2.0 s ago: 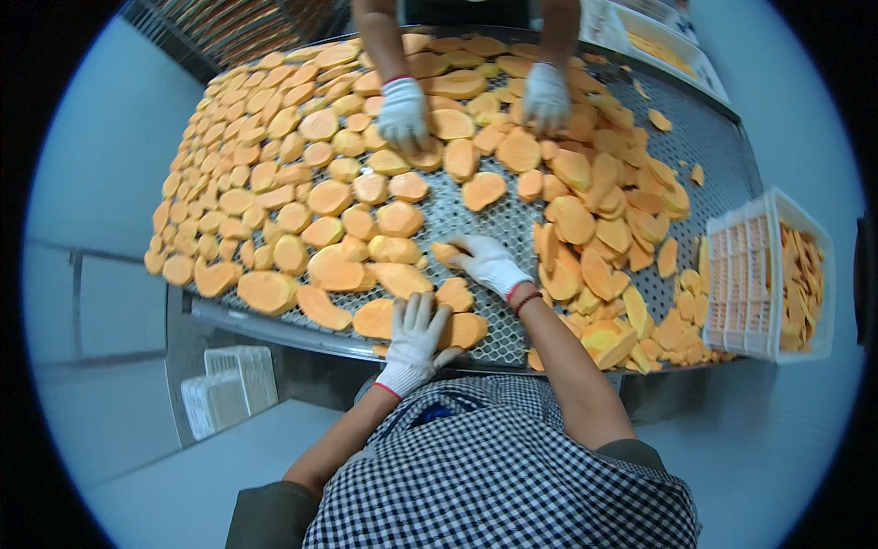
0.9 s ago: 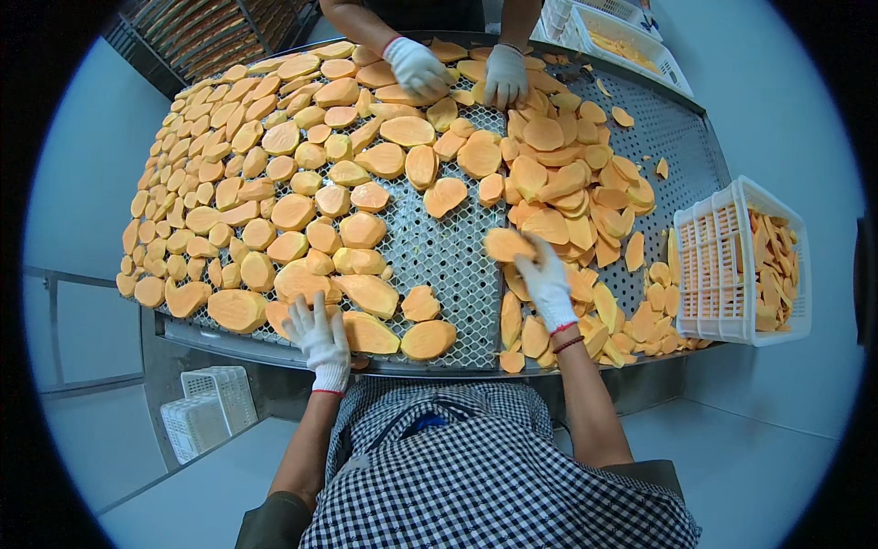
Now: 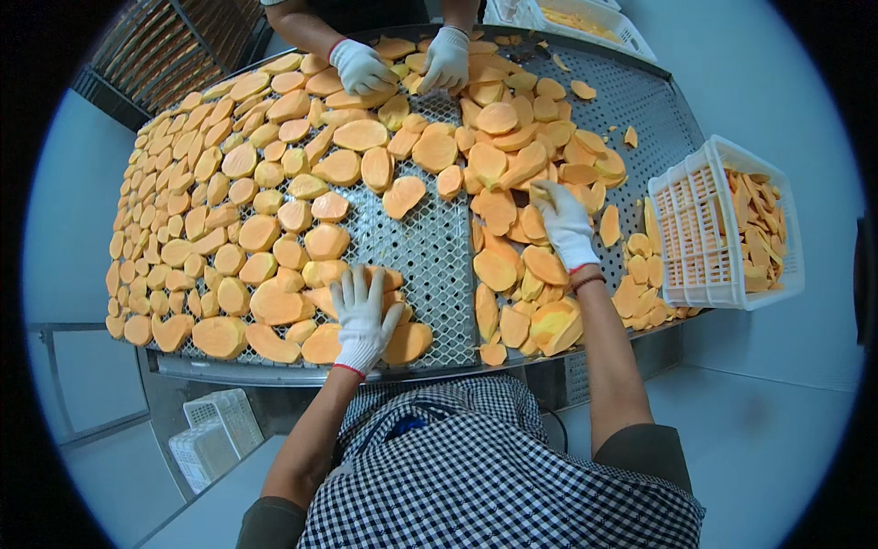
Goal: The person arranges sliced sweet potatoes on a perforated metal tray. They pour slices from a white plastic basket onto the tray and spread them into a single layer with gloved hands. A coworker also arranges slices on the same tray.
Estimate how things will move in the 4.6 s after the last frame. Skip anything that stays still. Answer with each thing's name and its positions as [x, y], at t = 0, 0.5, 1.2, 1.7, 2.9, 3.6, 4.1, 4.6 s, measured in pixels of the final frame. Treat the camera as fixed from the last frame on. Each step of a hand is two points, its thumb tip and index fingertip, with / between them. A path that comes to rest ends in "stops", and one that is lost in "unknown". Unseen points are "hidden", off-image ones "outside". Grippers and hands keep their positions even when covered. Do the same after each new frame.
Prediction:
oval orange sweet potato slice: [380, 279] [379, 278] [379, 278] [379, 278] [373, 249] stops
pear-shaped yellow sweet potato slice: [542, 196] [447, 325] [455, 334] stops
notched sweet potato slice: [403, 196] [403, 196] [403, 196] [403, 196] [404, 189] [370, 221] stops
broad orange sweet potato slice: hidden hidden hidden hidden hidden [491, 164] [490, 172] [444, 246]
left hand: [400, 308]/[379, 272] [433, 359]/[415, 304] [441, 334]/[421, 286] [466, 312]/[454, 268] [386, 278]/[373, 252] [378, 292]/[369, 259] [379, 291]/[366, 255] [394, 290]/[378, 253]
right hand: [534, 199]/[535, 182] [444, 339]/[447, 305] [459, 299]/[442, 280] [536, 273]/[555, 242] [408, 204]/[416, 183] [468, 184]/[493, 159] [474, 183]/[495, 147] [457, 263]/[447, 225]

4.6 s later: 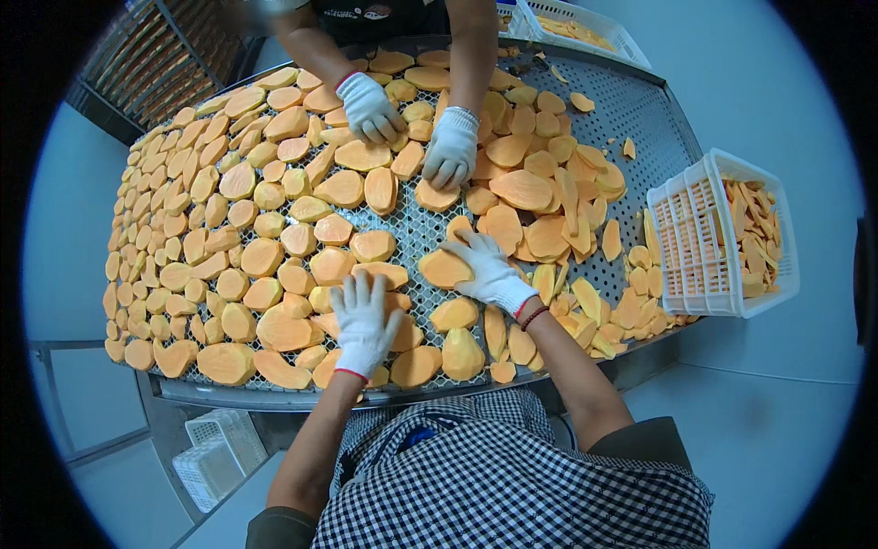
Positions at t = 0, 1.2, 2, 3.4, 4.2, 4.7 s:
large oval sweet potato slice: hidden [520, 189] [516, 192] [455, 232] stops
long orange sweet potato slice: hidden hidden hidden [540, 237] [546, 238] [564, 250]
left hand: [398, 314]/[380, 278] [435, 324]/[418, 280] stops
right hand: [459, 284]/[448, 246] [414, 245]/[400, 226] [505, 204]/[527, 180] [552, 229]/[566, 201] [542, 266]/[555, 217] [569, 238]/[572, 231]

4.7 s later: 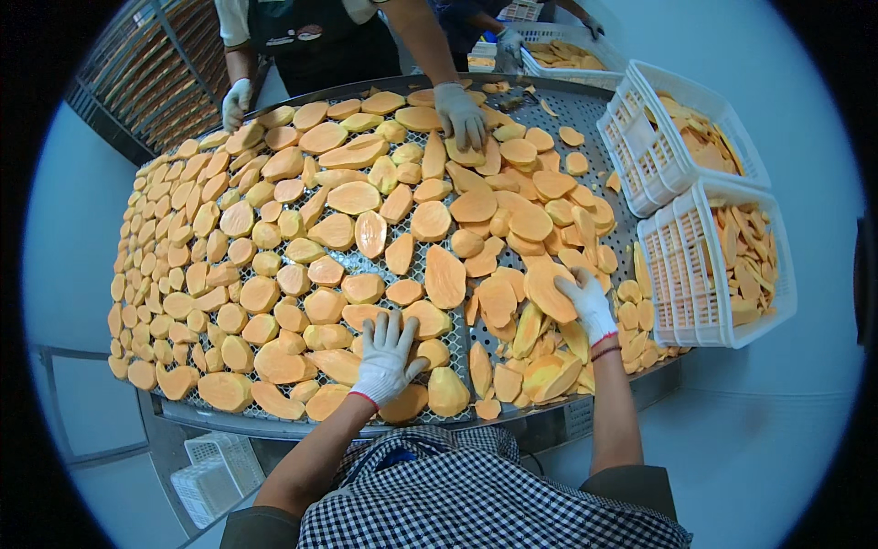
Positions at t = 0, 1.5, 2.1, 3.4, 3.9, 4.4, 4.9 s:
large oval sweet potato slice: [444, 276] [444, 276] [444, 276] [444, 276] [444, 276] [444, 276] [398, 235]
long orange sweet potato slice: [551, 290] [316, 294] [526, 288] [433, 240] [421, 257] [407, 257] [450, 265]
left hand: [425, 361]/[411, 320] [298, 282]/[326, 275] [418, 244]/[376, 221] [372, 236]/[346, 222] [384, 234]/[360, 213] [335, 224]/[330, 216] [364, 274]/[356, 242]
right hand: [556, 278]/[561, 270] [406, 265]/[408, 243] [538, 284]/[540, 279] [442, 241]/[445, 236] [429, 253]/[428, 247] [412, 252]/[417, 248] [384, 275]/[390, 263]

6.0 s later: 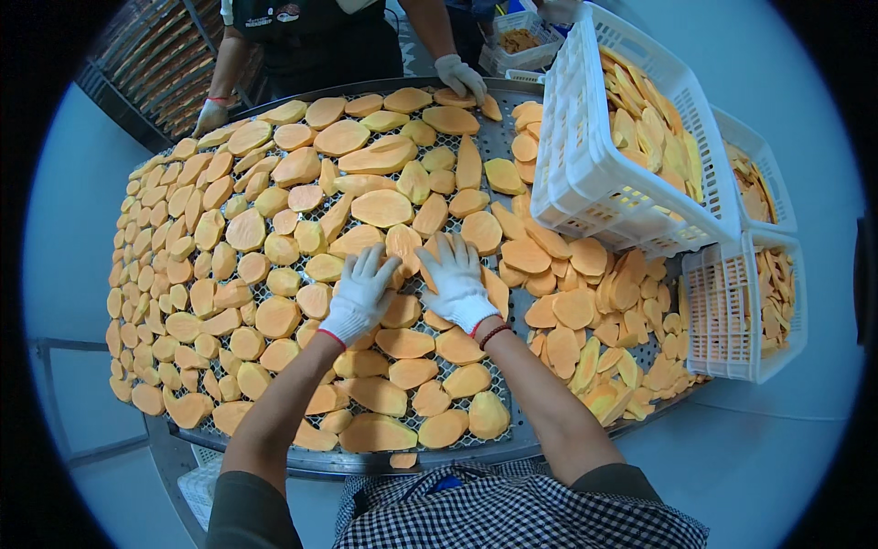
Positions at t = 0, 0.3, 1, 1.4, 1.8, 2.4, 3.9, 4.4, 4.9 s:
metal mesh tray of sweet potato slices: [295, 268] [295, 268] [295, 268] [295, 268] [295, 268] [281, 266] [275, 261] [248, 273] [232, 246]
left hand: [390, 291]/[395, 261] [393, 297]/[402, 268] [397, 295]/[386, 259] [376, 298]/[368, 260] [183, 439]/[189, 431] [168, 406]/[179, 385] [176, 399]/[192, 372] [173, 407]/[188, 381] [178, 400]/[184, 376]
right hand: [427, 292]/[422, 251] [419, 289]/[414, 252] [448, 289]/[462, 256] [479, 289]/[491, 261] [554, 372]/[563, 358] [547, 423]/[543, 408] [549, 413]/[558, 401] [541, 421]/[522, 396] [479, 333]/[466, 289]

